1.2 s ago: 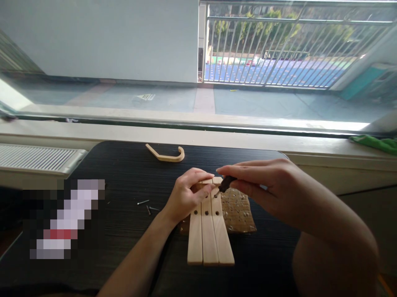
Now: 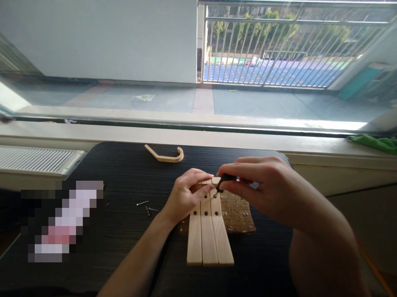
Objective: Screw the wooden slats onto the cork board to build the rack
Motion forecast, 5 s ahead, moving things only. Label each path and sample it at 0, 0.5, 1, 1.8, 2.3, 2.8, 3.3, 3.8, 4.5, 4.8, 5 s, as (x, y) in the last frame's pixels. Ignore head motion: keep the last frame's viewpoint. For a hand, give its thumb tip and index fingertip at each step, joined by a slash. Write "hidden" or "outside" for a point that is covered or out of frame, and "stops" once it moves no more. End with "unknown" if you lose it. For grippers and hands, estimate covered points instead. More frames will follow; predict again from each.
right hand: (221, 182)/(221, 185) (221, 182)/(222, 184) (219, 181)/(225, 185) (229, 174)/(211, 171) (234, 179)/(220, 182) (235, 177)/(223, 177) (226, 177)/(225, 182) (221, 176)/(227, 182) (218, 175)/(224, 176) (219, 178)/(211, 175) (220, 179)/(207, 172)

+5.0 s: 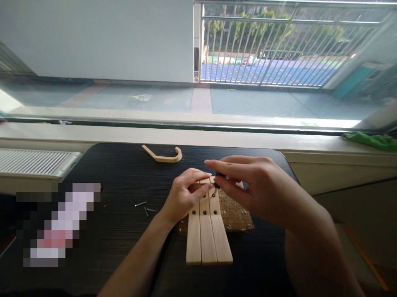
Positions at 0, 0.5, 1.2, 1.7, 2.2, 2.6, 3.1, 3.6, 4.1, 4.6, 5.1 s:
right hand: (218, 179)/(205, 172) (229, 178)/(212, 179) (225, 181)/(218, 182) (221, 180)/(217, 182) (219, 179)/(220, 183) (213, 182)/(218, 183) (212, 175)/(215, 175) (228, 173)/(210, 167) (229, 181)/(218, 180) (221, 186)/(218, 184) (218, 186)/(221, 182)

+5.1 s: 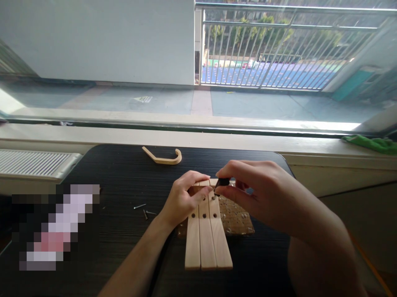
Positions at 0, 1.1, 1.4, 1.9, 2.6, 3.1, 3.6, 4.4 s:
small black screwdriver: (222, 183) (225, 186) (224, 185) (217, 192) (217, 194) (216, 191) (218, 189) (220, 185)
left hand: (210, 187)/(210, 181) (209, 187)/(210, 180) (208, 187)/(210, 182) (210, 187)/(203, 173) (208, 186)/(202, 183) stops
right hand: (218, 189)/(220, 185) (217, 190)/(229, 197) (215, 185)/(233, 197) (219, 182)/(228, 193) (230, 193)/(224, 196) (230, 192)/(226, 197) (227, 188)/(226, 193) (221, 186)/(227, 183)

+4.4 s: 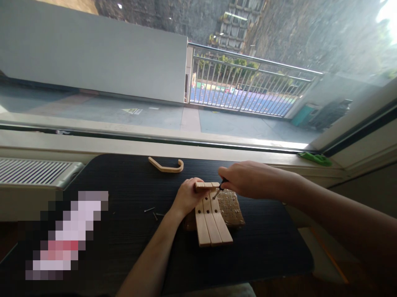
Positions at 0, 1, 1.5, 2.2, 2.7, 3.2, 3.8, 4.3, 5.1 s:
left hand: (209, 190)/(205, 188) (208, 190)/(205, 188) (210, 194)/(203, 180) (212, 200)/(200, 179) (212, 201)/(202, 179) (213, 203)/(201, 177) (213, 204)/(199, 174) (213, 204)/(198, 174) (192, 185)/(201, 177)
right hand: (224, 184)/(227, 183) (233, 193)/(222, 186) (234, 191)/(220, 185) (231, 189)/(219, 187) (229, 189)/(218, 189) (227, 188)/(220, 189) (223, 188)/(221, 187) (223, 190)/(222, 186) (230, 186)/(223, 189)

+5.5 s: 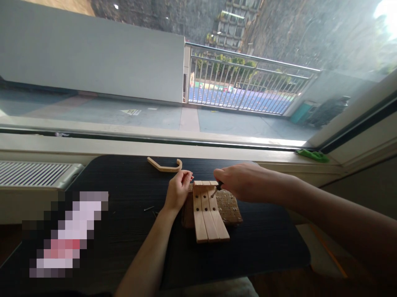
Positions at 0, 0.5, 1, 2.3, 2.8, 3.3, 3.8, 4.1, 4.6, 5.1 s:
left hand: (190, 174)/(192, 175) (197, 176)/(197, 181) (202, 181)/(203, 185) (204, 183)/(203, 185) (207, 188)/(204, 180) stops
right hand: (226, 184)/(221, 187) (222, 184)/(220, 187) (224, 187)/(220, 187) (219, 185)/(222, 187) (226, 189)/(222, 183) (224, 188)/(221, 183) (223, 186)/(218, 185) (222, 186)/(221, 189) (216, 185)/(221, 187) (213, 187)/(225, 186)

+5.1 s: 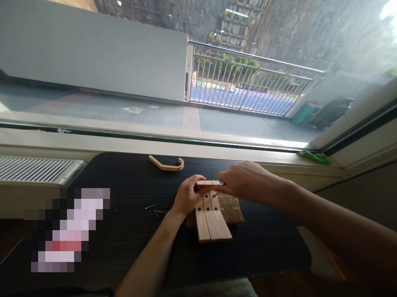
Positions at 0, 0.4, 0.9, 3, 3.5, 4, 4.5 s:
small black screwdriver: (222, 183) (223, 188) (223, 187) (220, 192) (215, 192) (212, 194) (211, 192)
three-slat wooden rack assembly: (210, 212) (211, 212) (210, 212) (207, 224) stops
left hand: (210, 187)/(206, 182) (211, 187)/(207, 183) (207, 190)/(204, 178) (227, 184)/(222, 182) (222, 183)/(217, 180) (219, 185)/(216, 182) (218, 184)/(214, 180)
right hand: (216, 187)/(228, 186) (231, 187)/(225, 188) (231, 186)/(220, 185) (291, 233)/(281, 225) (223, 200)/(219, 190) (224, 210)/(222, 194) (210, 194)/(205, 186)

